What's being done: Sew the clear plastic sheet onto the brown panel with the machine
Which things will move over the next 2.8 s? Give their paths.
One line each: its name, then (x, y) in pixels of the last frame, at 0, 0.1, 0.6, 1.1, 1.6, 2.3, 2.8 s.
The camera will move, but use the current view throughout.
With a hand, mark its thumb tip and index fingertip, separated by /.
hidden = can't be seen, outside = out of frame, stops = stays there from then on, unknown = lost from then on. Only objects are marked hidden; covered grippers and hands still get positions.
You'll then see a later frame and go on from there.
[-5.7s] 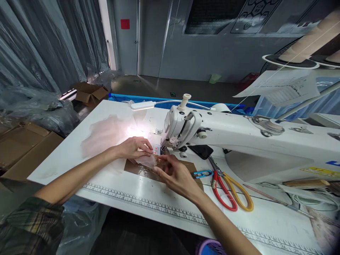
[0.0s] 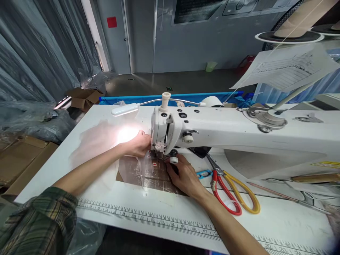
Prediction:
left hand: (146, 150)/(149, 151) (142, 150)/(147, 151) (151, 150)/(150, 151) (139, 135)/(142, 136) (146, 160)/(150, 158) (144, 161)/(150, 156) (151, 160)/(153, 153)
right hand: (170, 164)/(165, 163) (170, 164)/(165, 163) (162, 172)/(152, 167) (161, 177)/(150, 173) (154, 175)/(146, 171) (165, 210)/(165, 214) (159, 172)/(152, 164)

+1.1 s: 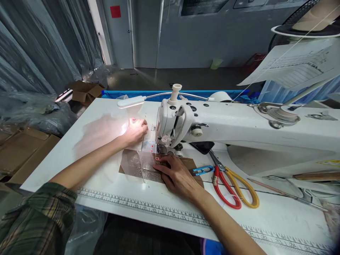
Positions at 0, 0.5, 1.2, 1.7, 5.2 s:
translucent pale pink sheet: (148, 154) (148, 157) (147, 155) (148, 149) (146, 162)
left hand: (142, 130)/(145, 131) (149, 154)/(153, 152) (148, 155)/(153, 150) (154, 154)/(156, 147) (149, 150)/(149, 147)
right hand: (164, 171)/(153, 167) (157, 168)/(149, 165) (167, 201)/(167, 205) (162, 166)/(155, 158) (205, 205)/(190, 192)

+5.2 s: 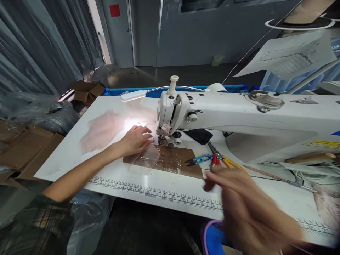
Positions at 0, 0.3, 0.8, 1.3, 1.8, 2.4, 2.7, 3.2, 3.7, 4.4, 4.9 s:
translucent pale pink sheet: (149, 153) (148, 151) (148, 153) (146, 149) (147, 148) stops
left hand: (151, 142)/(152, 139) (152, 144)/(147, 137) (147, 160)/(146, 162) (141, 128)/(146, 130) (153, 133)/(154, 132) (155, 153)/(155, 155) (153, 150)/(152, 146) (153, 152)/(153, 146) (153, 151)/(154, 144) (154, 152)/(155, 156) (152, 159)/(152, 163)
right hand: (201, 179)/(188, 167) (151, 178)/(146, 173) (159, 183)/(156, 186) (156, 167)/(155, 169) (163, 160)/(154, 153) (165, 153)/(158, 149) (158, 153)/(156, 151) (161, 150)/(160, 150) (159, 153)/(158, 153) (159, 151)/(160, 153) (172, 159)/(173, 161)

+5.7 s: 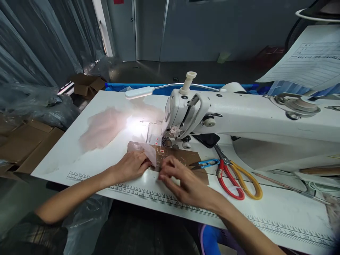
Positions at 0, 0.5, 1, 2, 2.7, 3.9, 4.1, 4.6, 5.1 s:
left hand: (150, 162)/(147, 166) (150, 183)/(148, 179) (162, 163)/(155, 159) (153, 139)/(155, 135) (163, 167)/(168, 158) (160, 157)/(160, 162) (157, 150)/(158, 152) (158, 160)/(163, 141) (158, 157)/(160, 144)
right hand: (163, 176)/(162, 182) (169, 151)/(169, 158) (198, 141)/(195, 144) (165, 155)/(165, 159) (181, 161)/(182, 168) (161, 168)/(161, 174) unknown

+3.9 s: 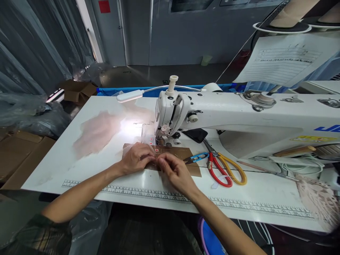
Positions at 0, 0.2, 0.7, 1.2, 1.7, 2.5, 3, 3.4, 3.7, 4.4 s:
left hand: (155, 156)/(155, 160) (151, 149)/(152, 151) (153, 158)/(156, 140) (153, 156)/(154, 143) (153, 155)/(154, 157) (150, 158)/(152, 161) stops

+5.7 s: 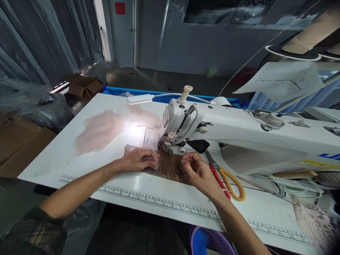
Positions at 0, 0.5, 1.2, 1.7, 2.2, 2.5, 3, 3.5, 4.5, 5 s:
translucent pale pink sheet: (150, 152) (151, 154) (148, 152) (147, 156) (146, 154) (145, 157) (146, 153) (147, 154) (151, 154) (151, 154)
left hand: (155, 163)/(155, 164) (156, 165)/(155, 157) (153, 148)/(155, 146) (153, 149)/(151, 144) (151, 129)/(151, 130) (151, 146)/(153, 149) (148, 122)/(148, 122) (148, 147)/(152, 139) (150, 159)/(150, 162) (153, 159)/(152, 160)
right hand: (181, 160)/(182, 160) (158, 155)/(159, 160) (172, 169)/(164, 165) (157, 180)/(149, 173) (155, 179)/(147, 167) (154, 178)/(148, 167) (155, 179)/(148, 168) (160, 175)/(152, 164) (164, 156)/(155, 151) (164, 158)/(154, 150)

